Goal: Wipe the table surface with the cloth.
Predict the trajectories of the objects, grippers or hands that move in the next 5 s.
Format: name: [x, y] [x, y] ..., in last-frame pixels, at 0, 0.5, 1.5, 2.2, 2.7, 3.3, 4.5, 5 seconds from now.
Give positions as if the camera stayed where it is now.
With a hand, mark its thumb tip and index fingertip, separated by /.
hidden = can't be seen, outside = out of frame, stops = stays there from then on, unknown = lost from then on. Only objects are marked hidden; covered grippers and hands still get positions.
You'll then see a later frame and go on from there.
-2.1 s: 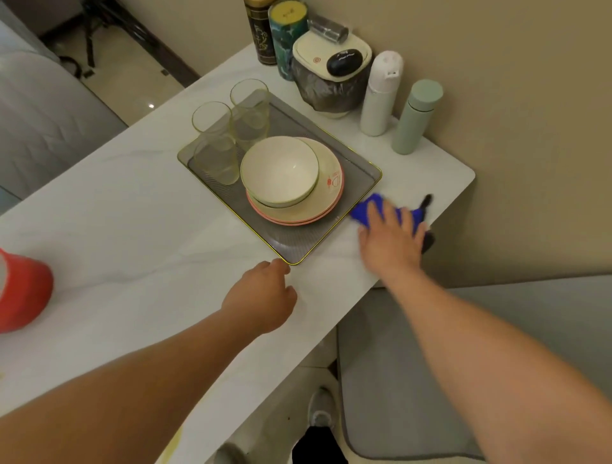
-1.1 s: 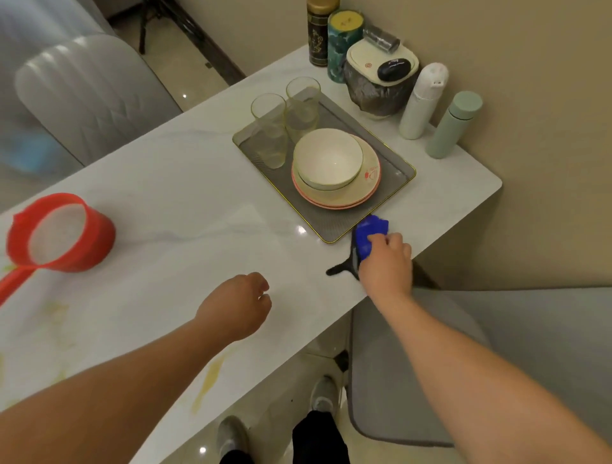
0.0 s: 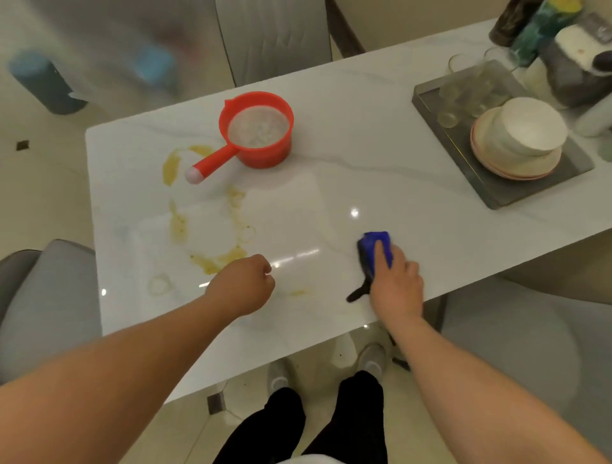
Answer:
blue and black cloth: [374, 255] [211, 322] [257, 198] [114, 328] [265, 254] [287, 204] [327, 219] [210, 295]
red plastic water ladle: [257, 130] [257, 130] [257, 130] [257, 130] [257, 130] [257, 130] [282, 148] [329, 208]
left hand: [266, 271]/[267, 265] [184, 284]/[193, 277] [105, 325]/[113, 315] [81, 386]/[71, 364] [101, 362]/[98, 343] [114, 313]/[116, 292] [257, 198]/[242, 200] [281, 249]/[269, 249]
right hand: [380, 285]/[385, 244] [233, 333]/[207, 308] [250, 228]/[264, 193] [149, 334]/[108, 316] [261, 292]/[273, 249] [276, 228]/[299, 201] [319, 253]/[336, 217] [230, 284]/[237, 283]

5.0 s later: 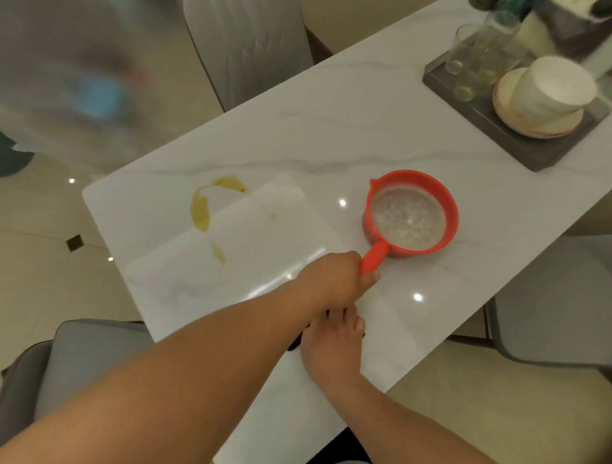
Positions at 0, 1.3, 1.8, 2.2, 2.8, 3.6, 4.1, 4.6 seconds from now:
blue and black cloth: [298, 340] [216, 146] [184, 341] [163, 178] [309, 88] [390, 90] [309, 158] [292, 201]
left hand: [375, 271]/[353, 273] [126, 318]/[121, 312] [82, 332]/[69, 324] [110, 309]/[96, 294] [196, 234]/[174, 218] [251, 188]/[247, 171] [268, 168]/[259, 152] [258, 188]/[249, 172]
right hand: [318, 321]/[319, 317] [223, 174]/[221, 141] [224, 329]/[181, 341] [173, 207]/[165, 173] [301, 113]/[318, 90] [391, 108]/[399, 94] [322, 162]/[308, 154] [302, 207]/[297, 186]

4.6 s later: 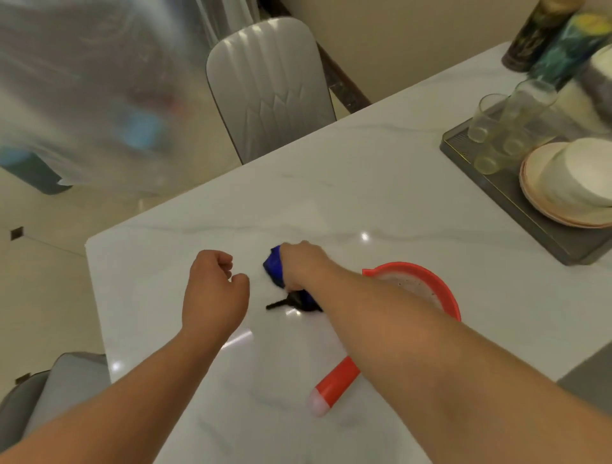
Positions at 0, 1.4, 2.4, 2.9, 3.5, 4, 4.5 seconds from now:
blue and black cloth: [283, 275] [417, 338] [405, 330] [382, 320] [430, 321] [392, 325] [410, 345]
left hand: [236, 275]/[228, 258] [355, 358]/[354, 329] [369, 318]/[370, 310] [359, 321]/[365, 313] [387, 315]/[391, 294] [372, 334]/[370, 327] [380, 328]/[379, 321]
right hand: [292, 284]/[292, 257] [429, 340]/[431, 320] [413, 297]/[411, 305] [390, 321]/[382, 316] [463, 273]/[441, 280] [396, 324]/[380, 307] [414, 308]/[411, 313]

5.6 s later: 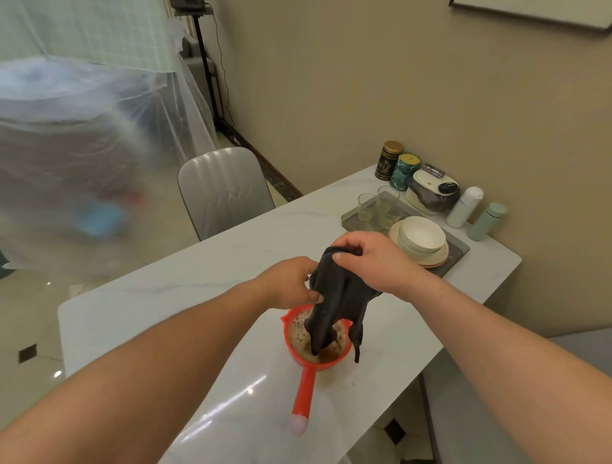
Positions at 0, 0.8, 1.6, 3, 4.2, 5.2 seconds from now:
blue and black cloth: [337, 295] [325, 294] [341, 256] [330, 291] [342, 290] [320, 305]
left hand: [324, 294]/[326, 276] [338, 250]/[334, 255] [346, 285]/[332, 266] [337, 277]/[330, 283] [318, 295]/[347, 262] [316, 320]/[307, 312]
right hand: [336, 250]/[327, 249] [345, 250]/[341, 251] [359, 217]/[345, 211] [322, 309]/[320, 303] [335, 310]/[329, 307] [327, 310]/[324, 306]

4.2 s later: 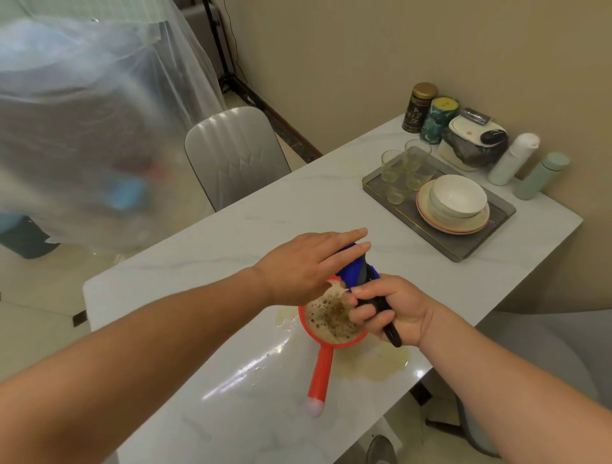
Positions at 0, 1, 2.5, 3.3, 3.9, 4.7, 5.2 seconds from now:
blue and black cloth: [358, 273] [334, 285] [347, 319] [336, 279] [341, 271] [348, 226] [349, 285]
left hand: [330, 277]/[364, 240] [331, 302]/[320, 294] [364, 292]/[398, 291] [324, 298]/[315, 290] [357, 295]/[342, 285] [347, 255]/[330, 253] [358, 288]/[342, 283]
right hand: [348, 298]/[343, 293] [343, 291]/[340, 286] [333, 345]/[328, 346] [338, 292]/[342, 290] [359, 256]/[356, 249] [349, 239]/[353, 171] [348, 269]/[331, 278]

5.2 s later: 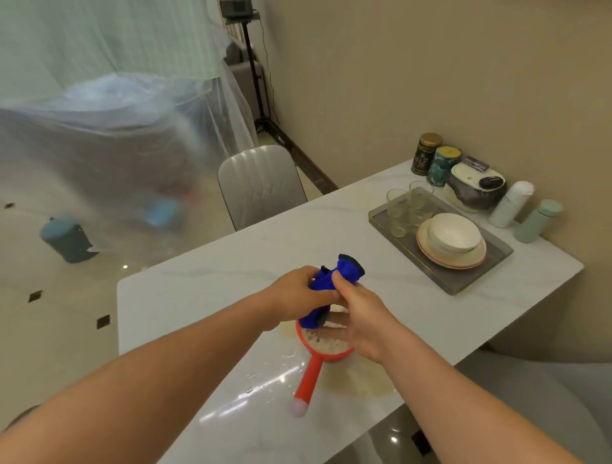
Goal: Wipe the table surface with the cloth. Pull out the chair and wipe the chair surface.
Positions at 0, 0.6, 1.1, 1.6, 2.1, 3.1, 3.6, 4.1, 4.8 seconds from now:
blue and black cloth: [330, 284] [304, 328] [248, 391] [217, 459] [207, 456] stops
grey padded chair: [535, 402] [535, 402] [535, 402] [535, 402] [535, 402] [535, 402] [535, 402] [511, 403] [475, 410]
left hand: [339, 291]/[329, 287] [285, 310]/[289, 315] [221, 396]/[230, 362] outside/[201, 459] outside outside outside outside outside
right hand: [333, 274]/[320, 282] [311, 322]/[300, 316] [245, 401]/[248, 393] outside outside outside outside outside outside

